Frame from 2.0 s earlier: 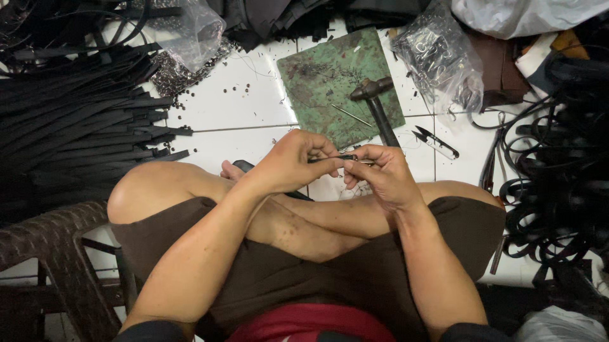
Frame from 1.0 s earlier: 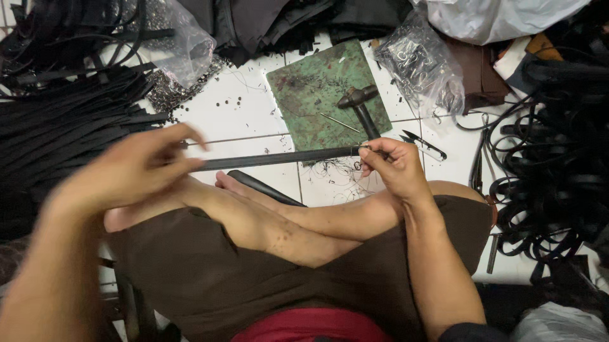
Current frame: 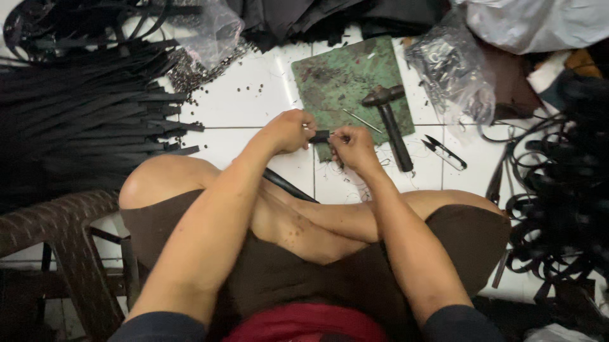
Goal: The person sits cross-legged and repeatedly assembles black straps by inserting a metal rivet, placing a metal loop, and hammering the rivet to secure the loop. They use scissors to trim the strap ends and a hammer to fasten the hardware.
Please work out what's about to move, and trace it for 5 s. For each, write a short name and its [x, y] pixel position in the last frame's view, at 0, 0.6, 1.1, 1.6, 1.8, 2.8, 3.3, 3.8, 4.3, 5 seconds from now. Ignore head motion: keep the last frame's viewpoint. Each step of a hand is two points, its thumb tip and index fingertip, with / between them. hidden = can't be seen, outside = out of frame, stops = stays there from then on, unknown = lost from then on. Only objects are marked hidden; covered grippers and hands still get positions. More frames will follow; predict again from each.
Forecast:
black strap: [319, 137] [268, 146] [270, 149] [272, 148] [272, 149] [274, 146] stops
thin metal punch: [362, 121] [362, 121] [362, 121] [362, 121] [362, 121] [362, 121] [362, 121] [365, 124] [370, 128] [349, 132]
left hand: [313, 140]/[311, 136] [313, 133]/[312, 138] [319, 134]/[320, 138] [322, 135]/[320, 135] [322, 135]/[320, 136] [326, 138]/[324, 140] stops
right hand: [330, 140]/[330, 140] [332, 138]/[340, 139] [336, 138]/[336, 139] [341, 139]/[338, 138] [337, 138]/[337, 138] [344, 138]/[341, 137] [348, 134]/[351, 132] [369, 128]/[375, 129] [369, 124]/[365, 121] [342, 128]/[338, 132]

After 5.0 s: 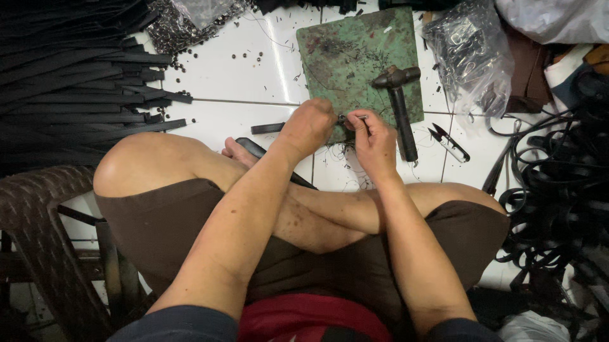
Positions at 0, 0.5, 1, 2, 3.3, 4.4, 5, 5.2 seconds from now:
black strap: [276, 127] [277, 128] [278, 126] [280, 127] [279, 128] [139, 41] outside hidden
thin metal punch: [356, 117] [355, 117] [347, 116] hidden hidden [375, 167] [368, 153] [364, 150]
black-handled hammer: [400, 108] [400, 108] [400, 108] [375, 135] [400, 111] stops
left hand: [331, 123]/[327, 127] [332, 122]/[327, 126] [351, 122]/[356, 111] [339, 122]/[337, 125] [332, 123]/[328, 112] outside outside outside
right hand: [353, 114]/[348, 117] [352, 114]/[348, 117] [343, 120]/[343, 120] [372, 146]/[376, 149] [356, 119]/[337, 135] [375, 174]/[369, 182] [372, 171]/[366, 170] [371, 169]/[368, 169]

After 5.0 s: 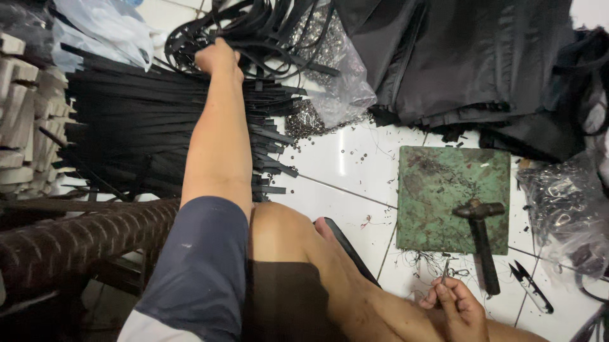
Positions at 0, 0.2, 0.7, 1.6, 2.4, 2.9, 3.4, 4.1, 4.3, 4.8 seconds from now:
thin metal punch: [445, 274] [444, 271] [449, 278] [436, 229] [442, 238] stops
black strap: hidden hidden hidden [250, 164] [483, 319] [508, 337] [497, 331] outside outside outside
red-handled scissors: [573, 341] [573, 341] [573, 341] [573, 341] [573, 341] outside outside outside outside outside
left hand: [219, 45]/[218, 45] [218, 26]/[215, 36] [238, 170]/[234, 171] [236, 176]/[238, 163] [458, 323]/[465, 314] [489, 340]/[489, 338] [504, 341]/[501, 328] outside outside outside
right hand: [440, 289]/[433, 284] [440, 286]/[436, 284] [440, 284]/[436, 280] [436, 233]/[440, 232] outside outside outside outside outside outside

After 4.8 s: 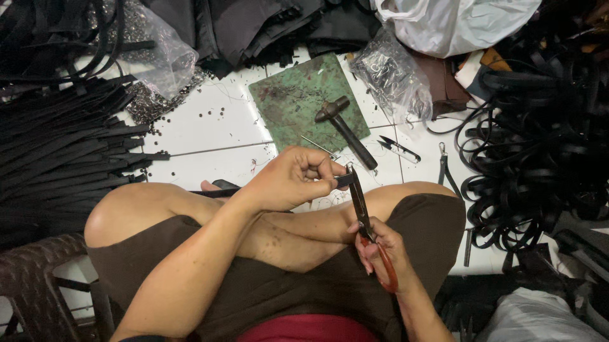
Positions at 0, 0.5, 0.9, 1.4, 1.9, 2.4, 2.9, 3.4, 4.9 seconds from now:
black strap: [338, 181] [330, 164] [313, 140] [314, 143] [318, 146] [320, 161] [325, 163] [311, 168] [334, 169]
red-handled scissors: [369, 231] [460, 214] [455, 183] [453, 181] [451, 180] stops
metal swivel clasp: hidden hidden hidden [409, 119] [417, 107] [333, 154] [328, 162] [331, 158] [297, 163]
left hand: [333, 185]/[329, 188] [325, 170]/[328, 171] [309, 138]/[326, 144] [314, 149]/[319, 142] [320, 151]/[323, 147] [315, 163]/[325, 163] [318, 164]/[311, 166] [319, 161]/[324, 162] [311, 169]/[314, 167]
right hand: [369, 248]/[350, 232] [442, 206]/[451, 201] [451, 197]/[459, 182] [406, 123]/[411, 123] [414, 115]/[418, 109] [337, 155]/[332, 154] [326, 161]/[314, 155] [315, 167]/[320, 158] [317, 170]/[314, 171]

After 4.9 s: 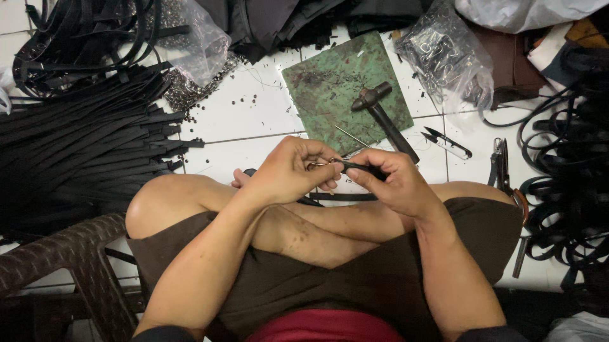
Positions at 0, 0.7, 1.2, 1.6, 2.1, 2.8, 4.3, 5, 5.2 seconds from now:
black strap: [366, 171] [362, 161] [460, 159] [351, 178] [351, 187] [340, 156] [262, 136] [262, 138] [263, 145]
metal swivel clasp: [325, 162] [307, 151] [281, 134] [305, 149] [318, 145] [343, 142] [329, 130] stops
left hand: [340, 171]/[344, 167] [322, 156]/[326, 151] [299, 132]/[300, 140] [320, 150]/[324, 147] [333, 154]/[339, 151] [338, 151]/[336, 130] [311, 138]/[312, 132] [309, 135]/[308, 139] [310, 136]/[309, 140]
right hand: [346, 171]/[343, 171] [376, 165]/[370, 164] outside [349, 175]/[349, 168] [340, 167]/[341, 168] [346, 147]/[345, 139] [325, 132]/[323, 130] stops

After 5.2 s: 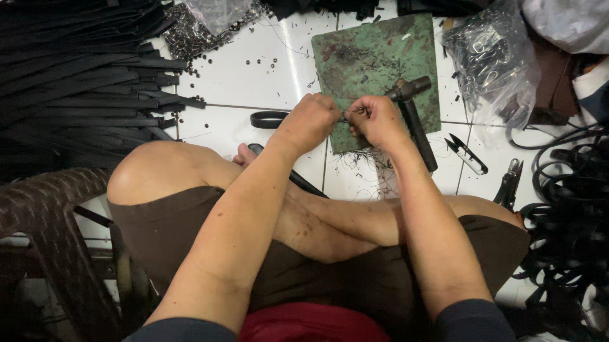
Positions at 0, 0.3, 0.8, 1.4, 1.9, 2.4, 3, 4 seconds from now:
thin metal punch: hidden hidden hidden hidden hidden [367, 106] [392, 97] [363, 111]
left hand: [331, 120]/[329, 124] [332, 121]/[330, 125] [334, 121]/[331, 125] [332, 121]/[331, 125] [333, 119]/[331, 125] [331, 117]/[328, 125] [332, 121]/[330, 125] [329, 120]/[334, 110]
right hand: [348, 118]/[346, 115] [349, 116]/[350, 111] [355, 117]/[354, 114] [365, 114]/[370, 109] [392, 125]/[401, 125] [363, 110]/[369, 101] [386, 106]/[426, 70] [357, 108]/[351, 108]

